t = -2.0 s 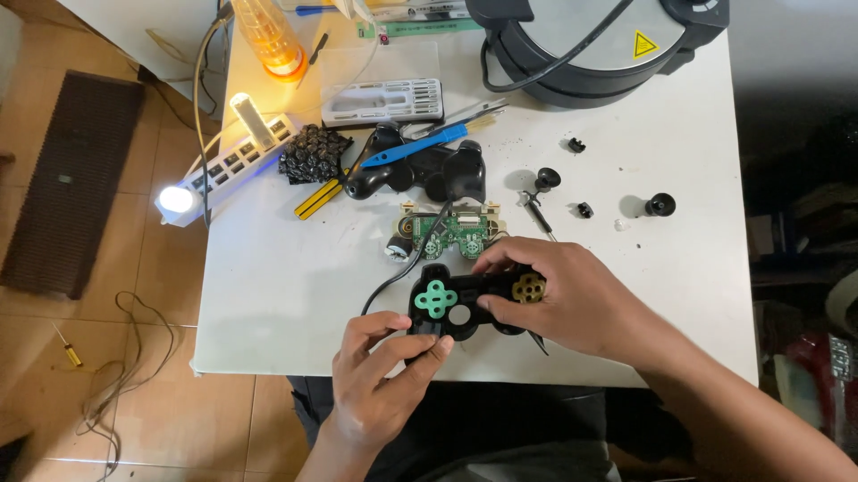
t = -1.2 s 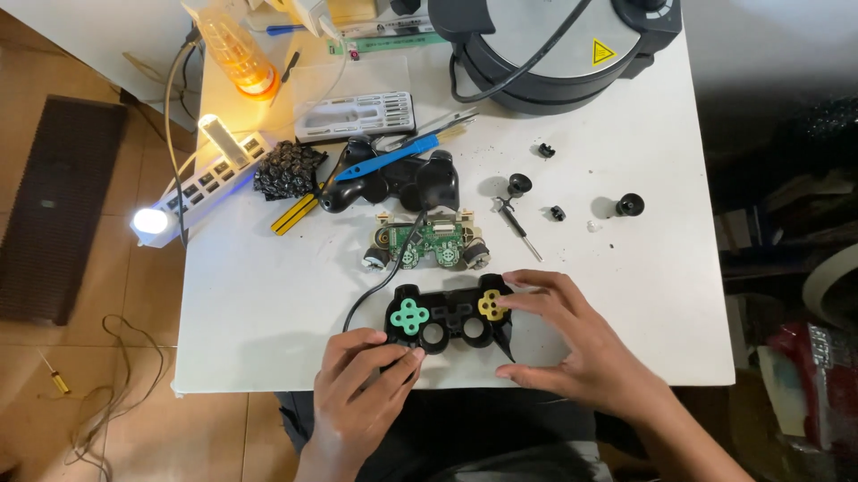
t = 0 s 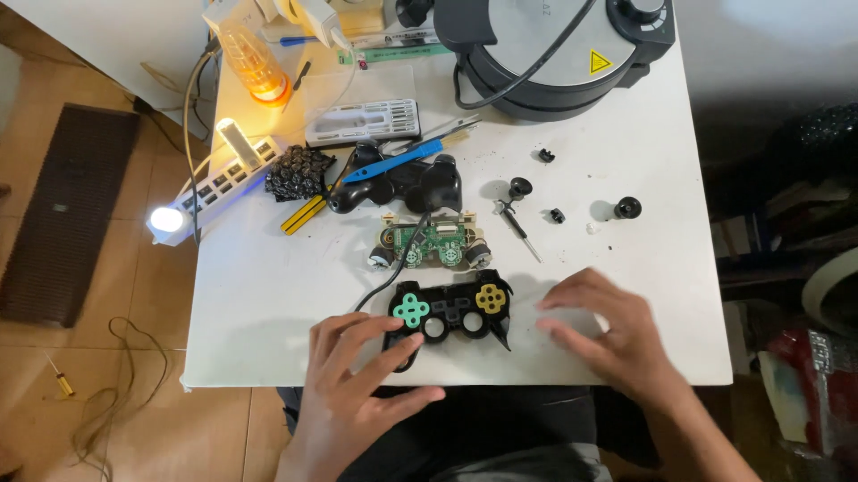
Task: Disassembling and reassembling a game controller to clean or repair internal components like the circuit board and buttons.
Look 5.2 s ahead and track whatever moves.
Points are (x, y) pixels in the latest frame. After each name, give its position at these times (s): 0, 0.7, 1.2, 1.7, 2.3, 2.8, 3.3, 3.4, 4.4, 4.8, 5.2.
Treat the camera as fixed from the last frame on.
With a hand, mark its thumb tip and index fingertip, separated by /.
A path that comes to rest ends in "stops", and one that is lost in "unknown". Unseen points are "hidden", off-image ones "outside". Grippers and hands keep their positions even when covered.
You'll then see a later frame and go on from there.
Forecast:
small black shoulder button: (556, 216) (529, 243) (506, 267) (487, 257) (408, 179) (424, 202) stops
left hand: (437, 383)/(416, 336) (379, 167)/(389, 162) (478, 271)/(469, 234) (478, 257)/(468, 244) (411, 189)/(410, 174) (422, 210)/(420, 199) (420, 205)/(422, 198) (421, 209)/(424, 201) (419, 209)/(430, 194) (422, 206)/(428, 188) (422, 205)/(424, 190)
right hand: (544, 318)/(545, 305) (537, 221)/(522, 209) (513, 285)/(529, 257) (501, 283)/(510, 260) (496, 274)/(496, 266) (502, 287)/(495, 277) (492, 294)/(488, 286) (495, 282)/(493, 274) (472, 228)/(467, 220) (477, 226)/(476, 210) (477, 225)/(474, 216)

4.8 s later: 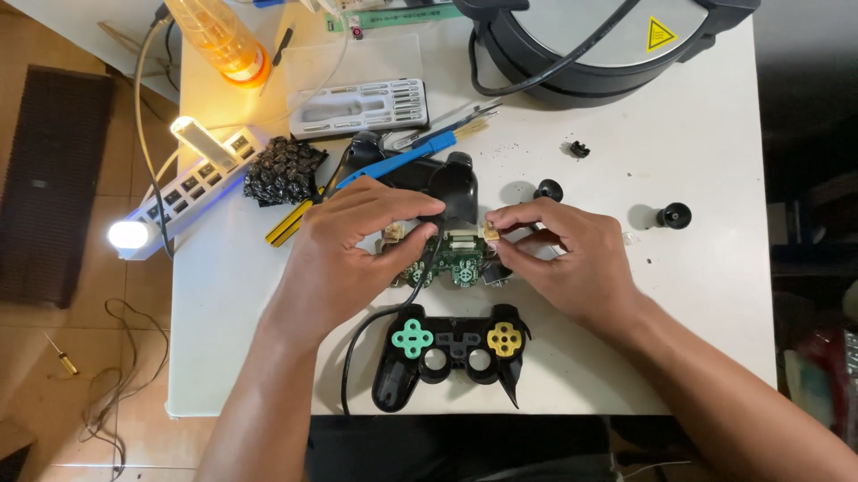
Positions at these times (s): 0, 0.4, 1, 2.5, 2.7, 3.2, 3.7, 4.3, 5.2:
small black shoulder button: (437, 220) (433, 224) hidden (502, 292) (500, 305) (502, 323) (507, 336) (504, 310) (505, 311)
left hand: (433, 229)/(441, 210) (434, 229)/(436, 215) (516, 324)/(509, 331) (497, 306)/(503, 295) (490, 313)/(495, 301) (491, 322)/(493, 316) (492, 331)/(478, 345) (484, 331)/(487, 313) (484, 333)/(478, 328)
right hand: (497, 243)/(496, 226) (498, 244)/(495, 236) (507, 236)/(502, 224) (511, 304)/(506, 292) (506, 311)/(500, 299) (505, 336)/(500, 309) (507, 350)/(510, 323) (512, 320)/(523, 311) (516, 322)/(515, 314)

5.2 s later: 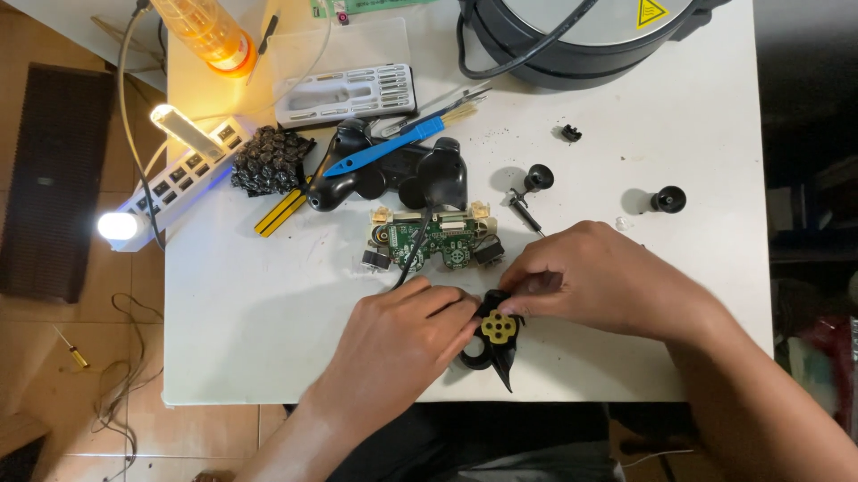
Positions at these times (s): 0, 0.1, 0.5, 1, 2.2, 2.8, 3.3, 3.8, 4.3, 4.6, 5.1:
small black shoulder button: (496, 297) (496, 296) (492, 297) (493, 297) (531, 279) (492, 295) (496, 302) (491, 301) stops
left hand: (474, 320)/(467, 315) (473, 320)/(467, 314) (473, 320)/(466, 313) (474, 321)/(468, 312) (319, 282)/(318, 278) (321, 289)/(316, 282) (325, 288)/(321, 277) (326, 285)/(326, 276) (329, 285)/(329, 274) stops
right hand: (506, 308)/(506, 300) (511, 298)/(502, 293) (510, 298)/(502, 301) (510, 299)/(507, 305) (547, 287)/(533, 272) (502, 303)/(487, 290) (506, 311)/(493, 300) (502, 310)/(489, 296) (494, 309)/(478, 290) (505, 307)/(488, 285) (488, 309)/(481, 299)

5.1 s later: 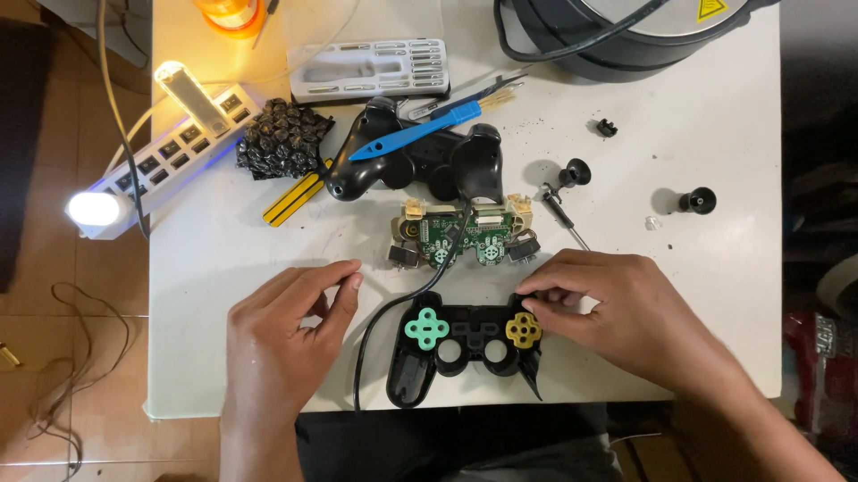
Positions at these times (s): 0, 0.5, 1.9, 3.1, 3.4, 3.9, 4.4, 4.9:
black controller front shell with green and yellow pads: (473, 332) (473, 332) (528, 312) (519, 310) (526, 317) stops
small black shoulder button: (606, 127) (606, 127) (559, 229) (481, 292) (488, 294) stops
left hand: (354, 281)/(358, 265) (355, 280)/(359, 266) (505, 362)/(497, 337) (486, 314)/(480, 291) (486, 312)/(485, 284) (494, 313)/(494, 287) (484, 308)/(495, 294) (477, 318)/(493, 294)
right hand: (527, 310)/(517, 300) (529, 307)/(516, 295) (573, 243)/(562, 233) (528, 290)/(536, 297) (530, 297)/(538, 303) (586, 253)/(567, 245) (578, 269)/(562, 262) (531, 303)/(533, 309)

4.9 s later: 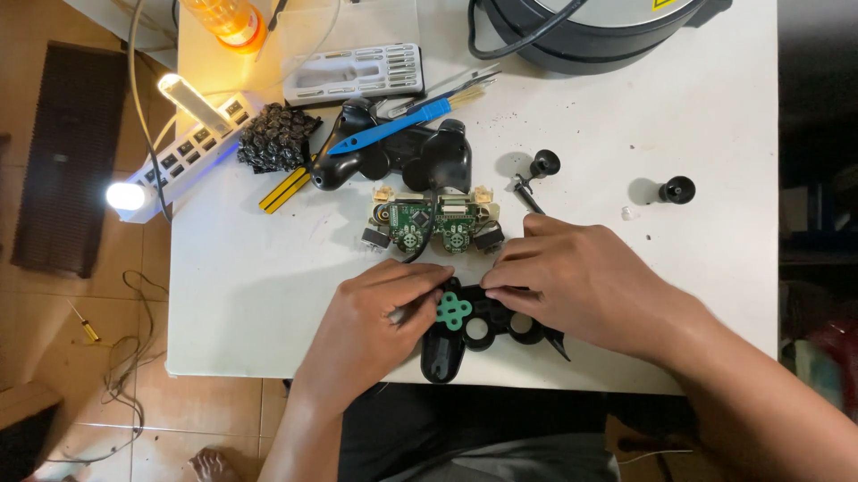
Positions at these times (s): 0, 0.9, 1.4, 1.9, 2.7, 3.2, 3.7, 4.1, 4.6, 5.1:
left hand: (437, 298)/(453, 276) (437, 294)/(451, 279) (434, 294)/(450, 277) (439, 289)/(451, 272) (442, 293)/(453, 280) (433, 281)/(447, 272) (441, 292)/(455, 279) (444, 296)/(456, 288) (445, 298)/(455, 289) (421, 287)/(427, 314)

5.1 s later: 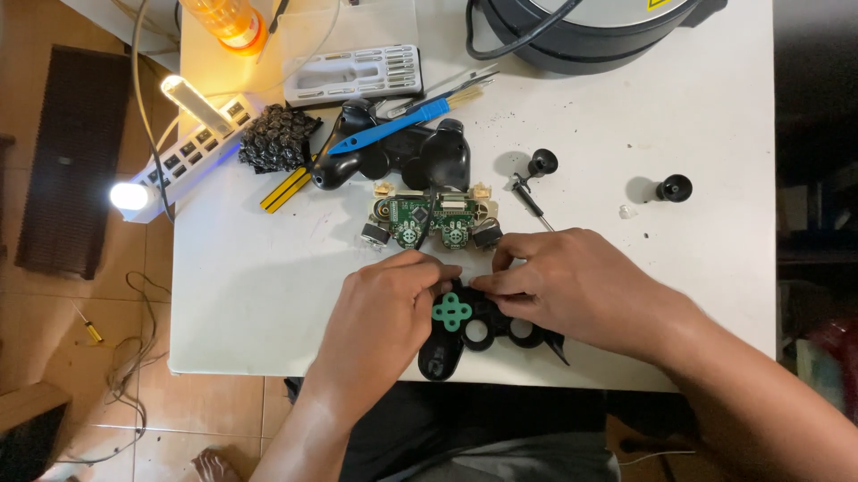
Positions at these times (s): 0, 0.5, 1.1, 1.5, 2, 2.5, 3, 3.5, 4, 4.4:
black controller front shell with green and yellow pads: (497, 312) (499, 311) (500, 305) (501, 305) (502, 298) (500, 291) (502, 292) stops
small black shoulder button: hidden hidden (399, 269) (405, 315) (421, 302) (419, 296) (422, 307) (430, 298) (437, 290) (442, 284)
left hand: (421, 285)/(428, 311) (441, 284)/(458, 279) (398, 279)/(404, 264) (400, 319)/(399, 304) (414, 313)/(413, 292) (416, 304)/(407, 296) (424, 308)/(418, 318) (437, 311)/(421, 322) (438, 306)/(428, 320) (433, 288)/(437, 286)
right hand: (492, 295)/(477, 294) (493, 295)/(477, 296) (505, 287)/(485, 269) (498, 290)/(495, 275) (494, 289)/(498, 282) (498, 287)/(504, 284) (499, 288)/(500, 277) (499, 285)/(499, 274) (498, 286)/(500, 275) (498, 286)/(505, 284)

